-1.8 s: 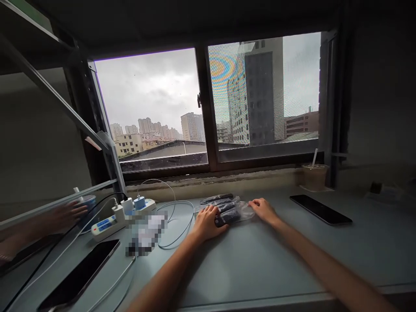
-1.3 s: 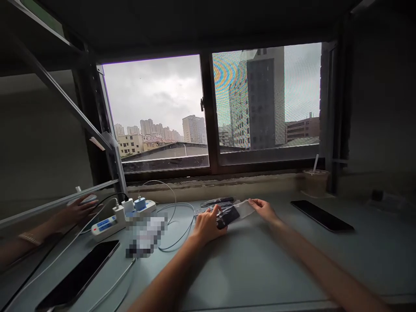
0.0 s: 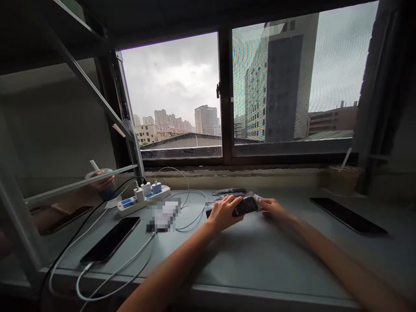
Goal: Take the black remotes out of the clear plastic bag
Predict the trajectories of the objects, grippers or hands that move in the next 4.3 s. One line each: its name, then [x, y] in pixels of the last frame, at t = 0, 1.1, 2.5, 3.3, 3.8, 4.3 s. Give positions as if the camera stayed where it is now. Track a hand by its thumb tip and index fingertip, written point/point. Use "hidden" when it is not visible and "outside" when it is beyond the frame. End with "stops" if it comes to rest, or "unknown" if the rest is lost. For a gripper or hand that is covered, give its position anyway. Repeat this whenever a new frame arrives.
black remote control: [235, 208] [236, 209] [279, 192] [273, 192] [270, 196] [268, 198]
clear plastic bag: [245, 205] [246, 206] [247, 195] [256, 221] [244, 230] [244, 230]
left hand: [241, 215]/[243, 199] [240, 218]/[242, 202] [230, 199]/[228, 202] [245, 228]/[242, 218] [239, 209]/[237, 208] [232, 214]/[231, 203]
right hand: [254, 200]/[254, 207] [251, 202]/[253, 212] [298, 189]/[297, 187] [273, 197]/[276, 189] [275, 206]/[271, 199] [267, 203]/[262, 198]

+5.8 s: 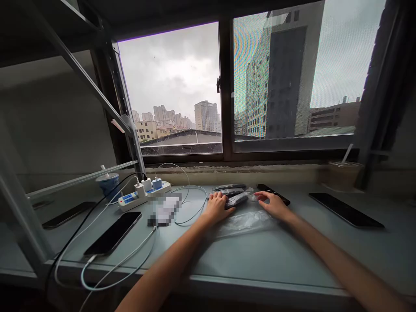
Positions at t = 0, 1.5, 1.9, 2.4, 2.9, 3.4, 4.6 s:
black remote control: [232, 201] [230, 201] [228, 197] [229, 198] [232, 199] [240, 193] hidden
clear plastic bag: [240, 198] [241, 198] [241, 194] [241, 197] [241, 199] [234, 193] [252, 220]
left hand: [235, 209]/[228, 202] [238, 211]/[230, 198] [235, 204]/[228, 195] [239, 206]/[232, 195] [240, 207]/[235, 194] [234, 203]/[228, 192] [243, 207]/[238, 214]
right hand: [259, 201]/[254, 196] [260, 192]/[255, 190] [258, 192]/[258, 188] [255, 198]/[252, 199] [252, 197]/[253, 204] [260, 189]/[258, 192] unknown

